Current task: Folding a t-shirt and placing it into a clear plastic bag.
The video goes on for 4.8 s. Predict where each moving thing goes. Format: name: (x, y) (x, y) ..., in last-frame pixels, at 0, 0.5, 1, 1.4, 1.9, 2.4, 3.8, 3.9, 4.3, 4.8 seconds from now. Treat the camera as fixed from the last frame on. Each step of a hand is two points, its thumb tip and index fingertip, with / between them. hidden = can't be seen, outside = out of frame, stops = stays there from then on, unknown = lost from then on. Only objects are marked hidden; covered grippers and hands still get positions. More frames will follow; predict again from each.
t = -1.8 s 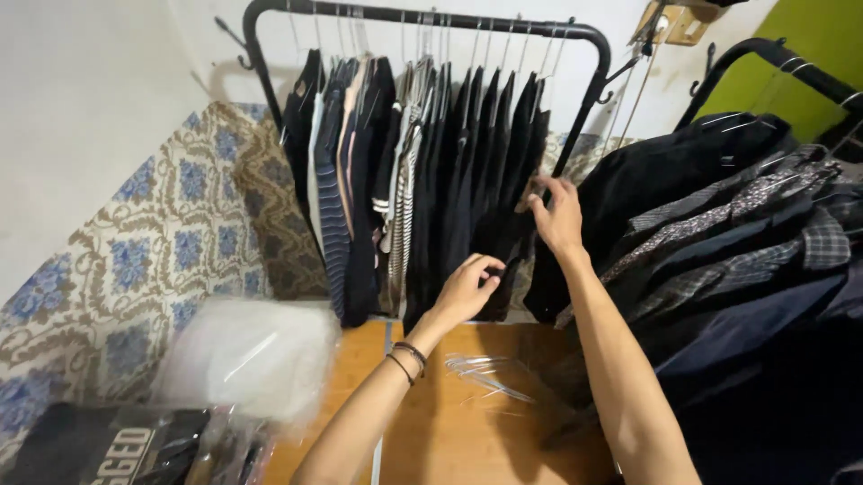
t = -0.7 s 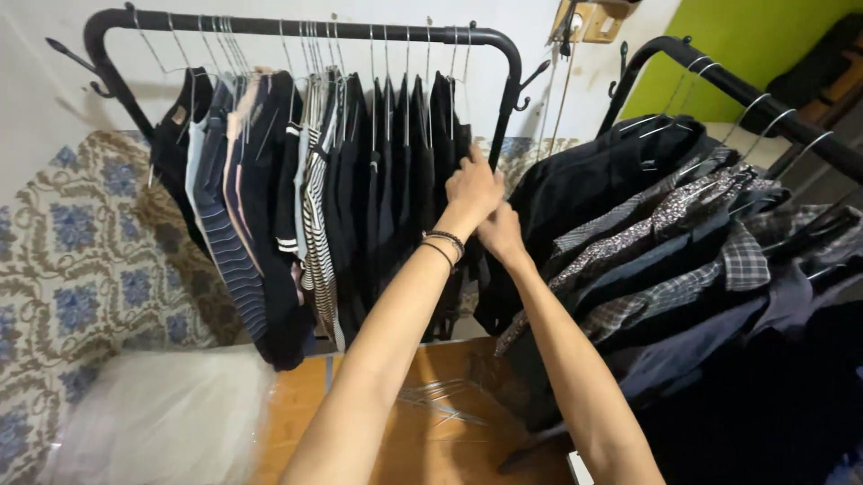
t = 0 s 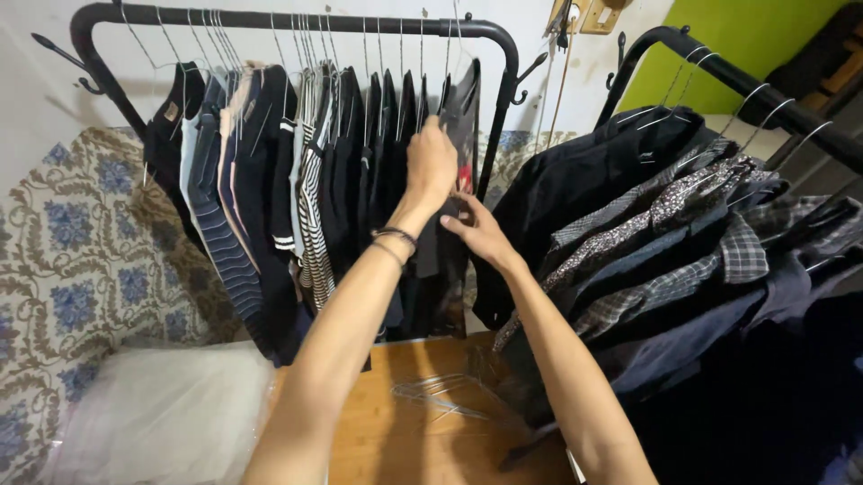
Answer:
black bleach-dyed t-shirt: (456, 202) (398, 236) (326, 367) (364, 479) outside outside outside outside outside outside
white wire hanger: (458, 67) (409, 105) (302, 248) (339, 371) (372, 474) outside outside outside outside outside
left hand: (443, 126)/(441, 127) (319, 196)/(333, 186) (152, 328)/(184, 314) (240, 430)/(256, 427) outside outside outside outside outside outside
right hand: (443, 220)/(450, 194) (495, 167)/(529, 123) (408, 378)/(400, 360) (414, 447)/(407, 454) outside outside outside outside outside outside

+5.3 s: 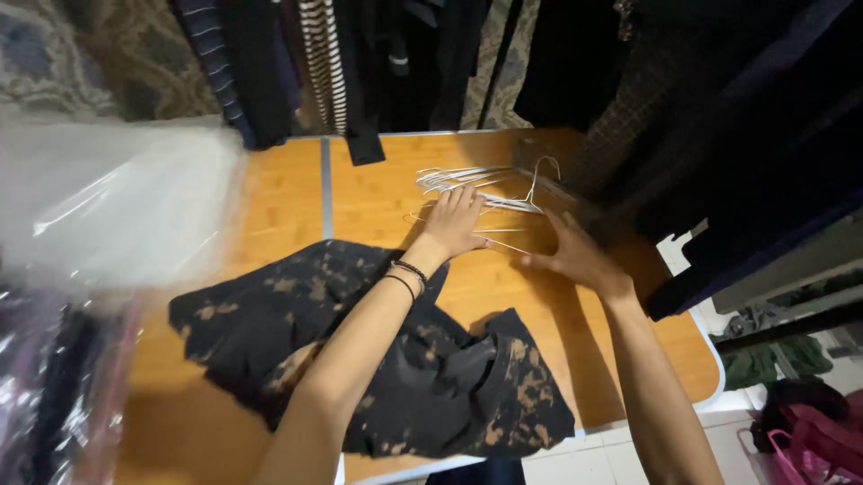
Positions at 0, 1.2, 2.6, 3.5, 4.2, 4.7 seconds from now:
black bleach-dyed t-shirt: (384, 353) (384, 353) (406, 319) (498, 328) (474, 324) (454, 351)
pile of white wire hangers: (492, 189) (509, 172) (539, 230) stops
left hand: (491, 246)/(481, 195) (450, 186)/(455, 145) (298, 363)/(289, 351) (302, 381)/(309, 358) (218, 357)/(216, 338) (174, 437)/(190, 408)
right hand: (525, 262)/(542, 207) (540, 214)/(566, 172) (564, 295)/(564, 292) (714, 325)/(682, 323) (750, 238)/(719, 232) (671, 349)/(630, 327)

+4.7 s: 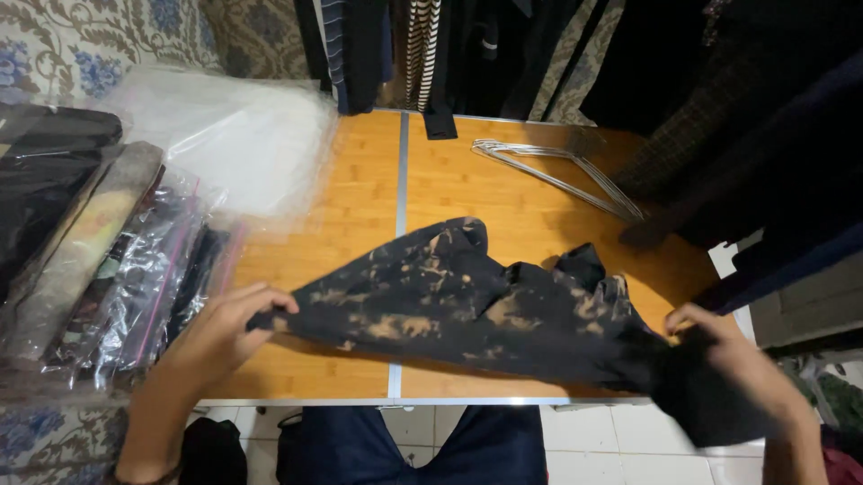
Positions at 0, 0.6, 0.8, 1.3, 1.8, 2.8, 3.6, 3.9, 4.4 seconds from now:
black bleach-dyed t-shirt: (499, 317) (472, 176) (467, 80) (436, 231) (452, 252) (450, 265) (451, 267) (448, 264) (459, 268)
left hand: (269, 328)/(285, 307) (156, 91)/(183, 76) (81, 49)/(100, 20) (228, 304)/(250, 280) (246, 350)/(256, 332) (281, 348)/(291, 330) (375, 330)/(371, 313) (294, 299)/(252, 285) (270, 295)/(236, 295)
right hand: (711, 341)/(671, 323) (709, 131)/(705, 119) (761, 83)/(753, 59) (667, 315)/(655, 285) (661, 361)/(658, 344) (612, 397)/(627, 420) (648, 368)/(656, 392) (647, 295)/(676, 303) (670, 301)/(687, 308)

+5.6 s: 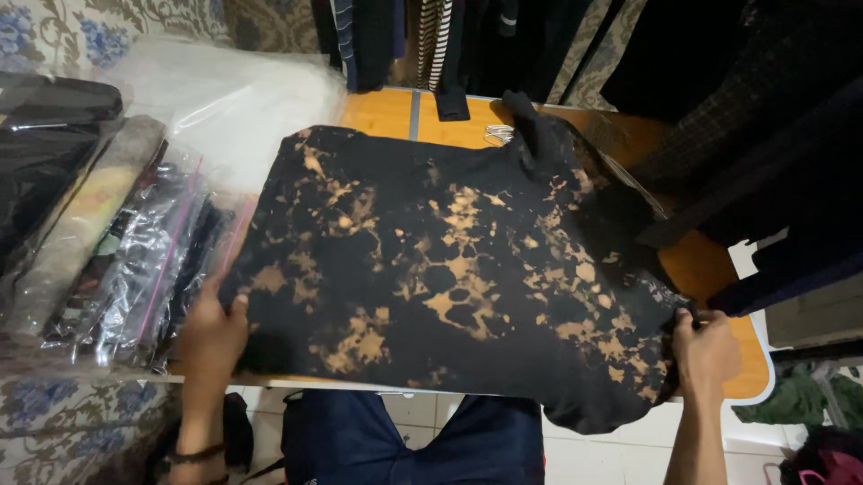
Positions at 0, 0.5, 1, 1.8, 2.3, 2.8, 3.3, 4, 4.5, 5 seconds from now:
black bleach-dyed t-shirt: (458, 267) (456, 266) (454, 275) (453, 267) (451, 296) (450, 299) (441, 240) (458, 264) stops
left hand: (243, 295)/(220, 272) (309, 160)/(310, 135) (336, 135)/(331, 129) (295, 110)/(284, 108) (286, 212)/(282, 205) (268, 222)/(261, 220) (200, 20)/(195, 35) (299, 106)/(288, 111) (497, 190)/(495, 158) (436, 194)/(427, 162)
right hand: (684, 311)/(700, 319) (584, 185)/(603, 175) (575, 122)/(584, 118) (652, 133)/(656, 141) (605, 239)/(616, 229) (682, 238)/(683, 231) (805, 118)/(832, 105) (605, 72)/(610, 65) (530, 191)/(559, 158) (572, 217)/(596, 191)

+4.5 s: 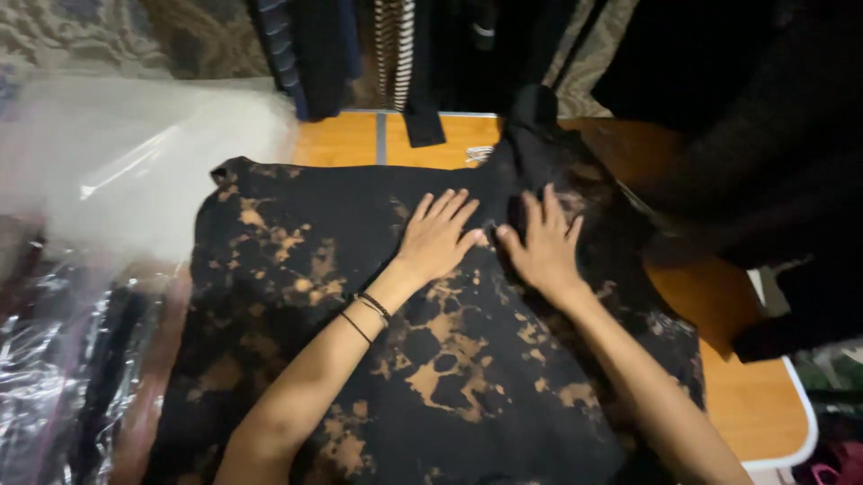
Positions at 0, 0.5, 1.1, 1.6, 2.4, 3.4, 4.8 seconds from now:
left hand: (473, 230)/(468, 196) (409, 238)/(397, 202) (320, 348)/(291, 303) (374, 316)/(360, 278) (260, 304)/(221, 275) (209, 475)/(204, 464) (194, 385)/(181, 367)
right hand: (508, 227)/(535, 191) (553, 252)/(576, 222) (499, 352)/(516, 307) (459, 332)/(473, 290) (580, 304)/(600, 274) (674, 465)/(663, 451) (738, 333)/(707, 318)

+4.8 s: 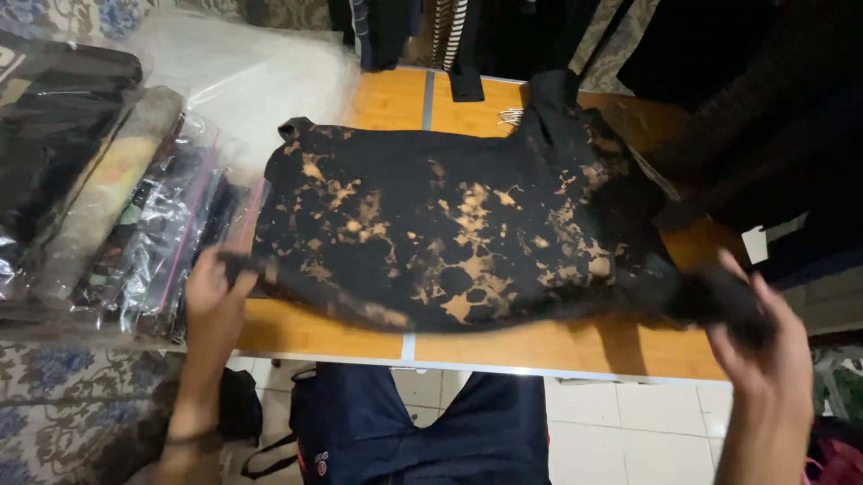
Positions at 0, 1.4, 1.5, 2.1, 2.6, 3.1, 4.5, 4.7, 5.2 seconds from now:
left hand: (252, 273)/(243, 257) (290, 219)/(273, 194) (287, 229)/(269, 203) (281, 235)/(269, 202) (371, 257)/(366, 220) (427, 274)/(427, 230) (586, 214)/(591, 196) (598, 257)/(611, 249) (599, 316)/(600, 295)
right hand: (755, 283)/(726, 270) (560, 284)/(577, 254) (552, 286)/(566, 253) (535, 267)/(544, 264) (496, 291)/(504, 252) (598, 312)/(622, 274) (649, 198)/(654, 192) (659, 250)/(661, 236) (646, 317)/(638, 293)

